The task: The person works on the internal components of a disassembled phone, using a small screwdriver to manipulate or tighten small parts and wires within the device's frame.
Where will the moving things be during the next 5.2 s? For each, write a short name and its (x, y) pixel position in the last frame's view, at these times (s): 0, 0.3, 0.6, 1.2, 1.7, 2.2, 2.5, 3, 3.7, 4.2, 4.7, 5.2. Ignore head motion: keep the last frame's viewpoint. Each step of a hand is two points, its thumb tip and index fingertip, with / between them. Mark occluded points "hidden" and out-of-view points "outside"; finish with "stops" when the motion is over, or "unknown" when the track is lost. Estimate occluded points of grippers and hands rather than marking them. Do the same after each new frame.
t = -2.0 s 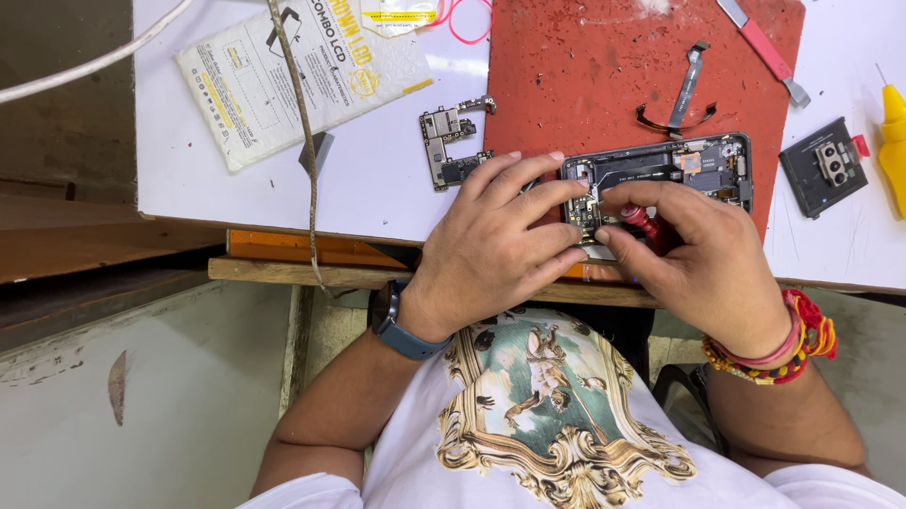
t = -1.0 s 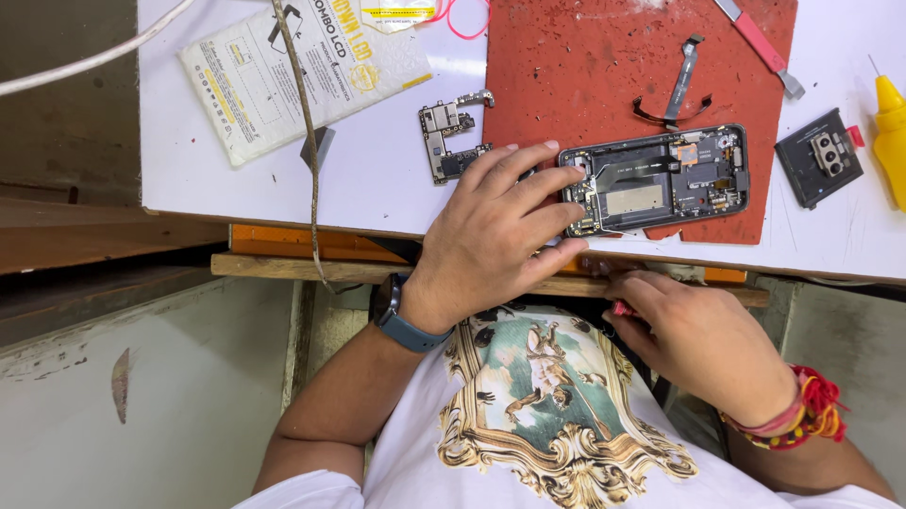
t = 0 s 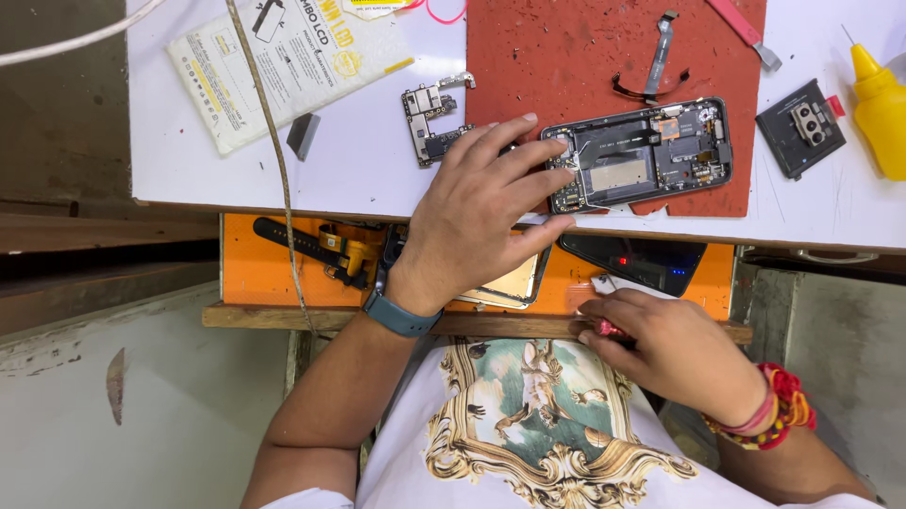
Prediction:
red precision screwdriver: (609, 328) (651, 282) (647, 215) (642, 215) (615, 271) (630, 195) (619, 181) (646, 175) (679, 185) (653, 179) (642, 176) (636, 175)
thin white antenna wire: (586, 206) (586, 206) (586, 206) (592, 200) (568, 208) (568, 201) (570, 198) (583, 199) (582, 195) (612, 175) (603, 176) (600, 172)
left hand: (568, 225)/(566, 178) (566, 221)/(568, 172) (569, 218)/(567, 174) (567, 217)/(561, 181) (562, 218)/(569, 150) (566, 219)/(562, 155) (568, 219)/(561, 161) (568, 224)/(566, 183) (566, 226)/(573, 160) (566, 229)/(573, 156) (563, 228)/(572, 158) (565, 221)/(565, 157)
right hand: (586, 342)/(582, 312) (614, 285)/(615, 257) (608, 216)/(613, 184) (603, 209)/(607, 185) (582, 248)/(584, 231) (587, 192)/(598, 163) (582, 182)/(587, 152) (602, 171)/(611, 150) (683, 149)/(658, 154) (687, 167)/(667, 171) (659, 171)/(649, 164) (649, 174)/(642, 161)

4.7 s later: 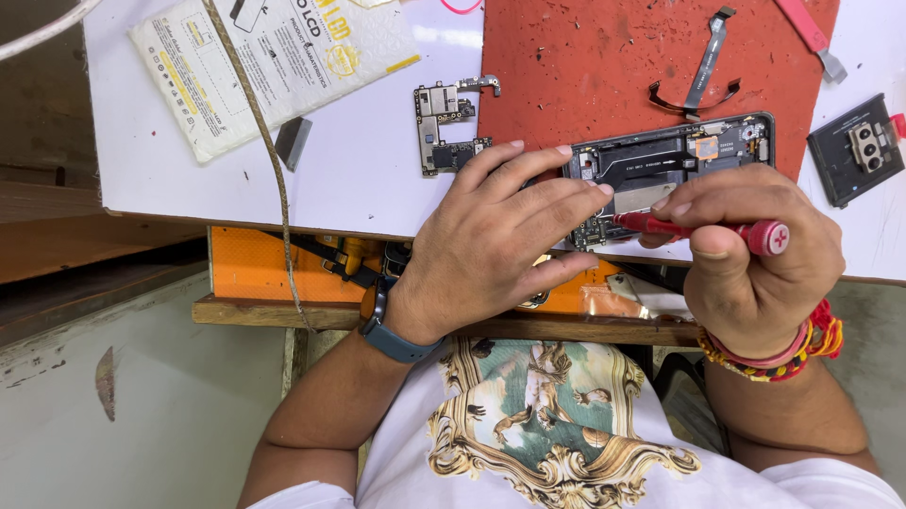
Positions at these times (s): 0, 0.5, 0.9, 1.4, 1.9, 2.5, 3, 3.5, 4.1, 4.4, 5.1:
red precision screwdriver: (687, 229) (679, 227) (698, 234) (673, 224) (648, 224) (653, 221) (647, 218) (641, 184) (638, 198) stops
thin white antenna wire: (637, 209) (634, 204) (649, 203) (620, 217) (603, 208) (605, 207) (603, 207) (599, 176) (601, 186) (601, 188) (629, 154)
left hand: (586, 262)/(604, 191) (589, 255)/(596, 187) (591, 247)/(581, 194) (590, 244)/(573, 193) (587, 247)/(573, 196) (589, 247)/(574, 194) (585, 247)/(573, 196) (590, 252)/(578, 195) (589, 247)/(574, 196) (589, 247)/(577, 188) (593, 246)/(581, 181)
right hand: (710, 234)/(695, 210) (697, 236)/(687, 205) (735, 252)/(719, 215) (635, 224)/(649, 203) (602, 232)/(616, 197) (610, 222)/(632, 192) (602, 228)/(621, 191) (599, 191)/(617, 160) (599, 214)/(613, 172) stops

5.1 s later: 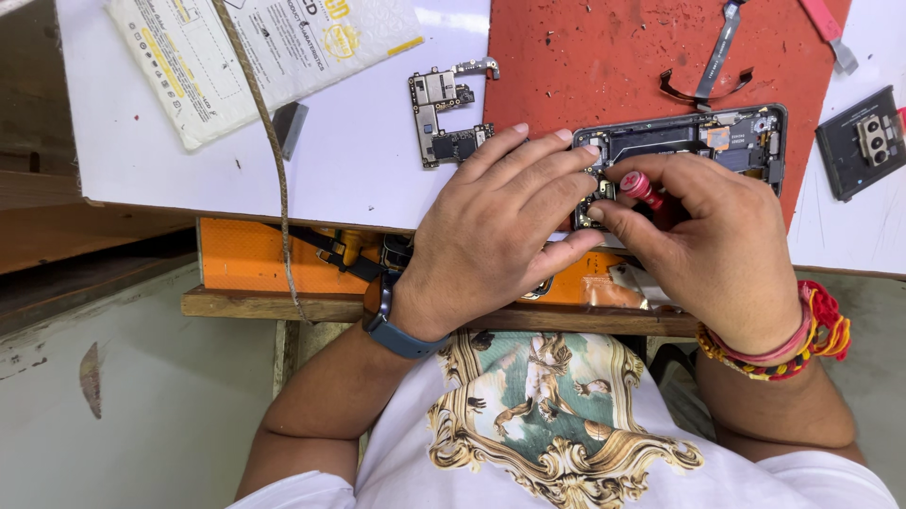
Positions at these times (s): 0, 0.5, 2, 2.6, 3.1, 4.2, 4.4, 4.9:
red precision screwdriver: (644, 191) (631, 204) (639, 231) (618, 249) (622, 247) (681, 251) (679, 252) (639, 249)
thin white antenna wire: (637, 147) hidden (608, 186) (609, 189) (645, 211) (628, 217) (628, 217) (612, 214)
left hand: (599, 240)/(588, 174) (596, 239)/(581, 196) (597, 243)/(578, 200) (596, 241)/(580, 198) (596, 241)/(563, 221) (596, 236)/(601, 185) (596, 236)/(601, 176) (596, 239)/(596, 178)
right hand: (601, 211)/(618, 170) (603, 212)/(608, 176) (627, 223)/(612, 197) (615, 247)/(599, 206) (614, 241)/(600, 205) (662, 224)/(650, 195) (653, 227)/(652, 196) (616, 255)/(622, 208)

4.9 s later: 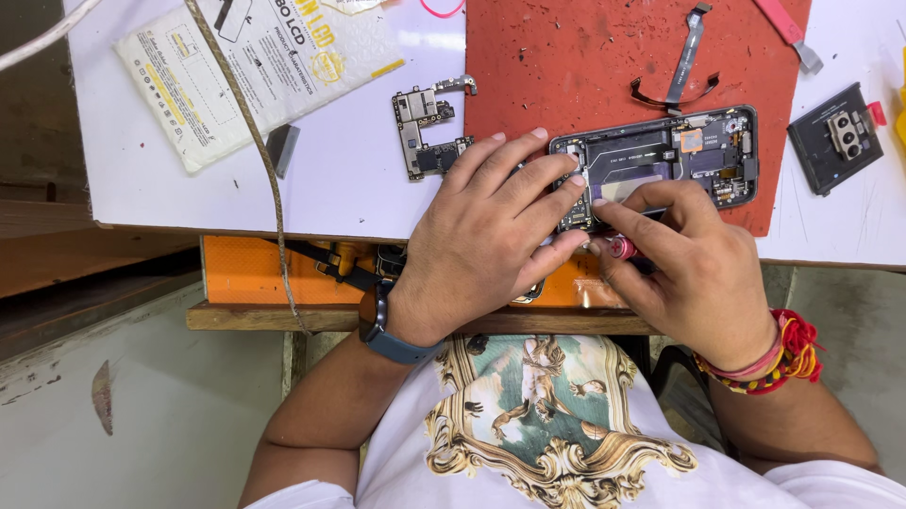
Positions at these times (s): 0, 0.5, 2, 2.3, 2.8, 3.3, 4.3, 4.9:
red precision screwdriver: (623, 247) (622, 255) (726, 222) (817, 200) (715, 177) (705, 177) (706, 253) (679, 266)
thin white antenna wire: (595, 215) (595, 215) (632, 194) (632, 194) (630, 194) (632, 194) (639, 198) (639, 198)
right hand: (602, 255)/(604, 208) (610, 252)/(604, 215) (675, 204)/(688, 191) (734, 173)/(758, 156) (663, 164)/(687, 153) (675, 166)/(695, 167) (674, 240)/(696, 233) (626, 242)/(656, 247)

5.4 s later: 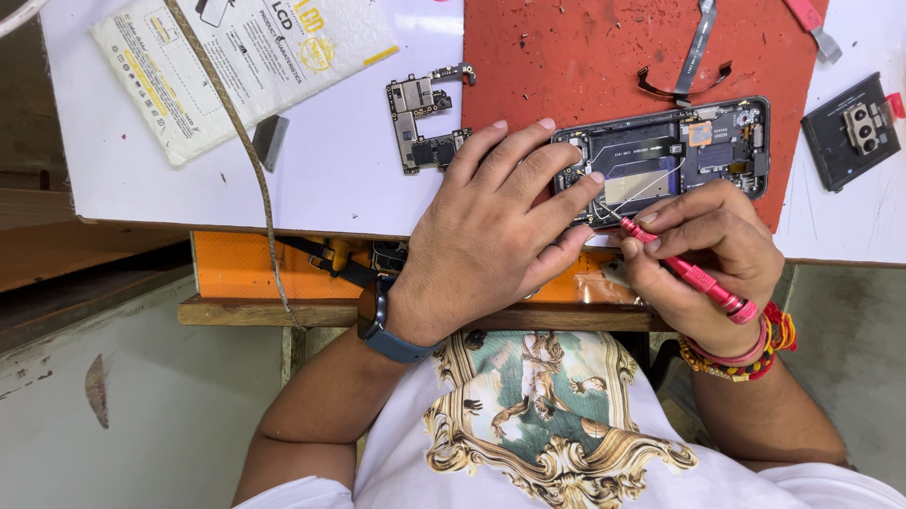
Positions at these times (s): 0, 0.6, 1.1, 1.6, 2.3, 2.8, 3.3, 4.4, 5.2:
red precision screwdriver: (682, 267) (680, 268) (677, 272) (672, 267) (675, 264) (676, 262) (673, 264) (667, 259) (665, 260)

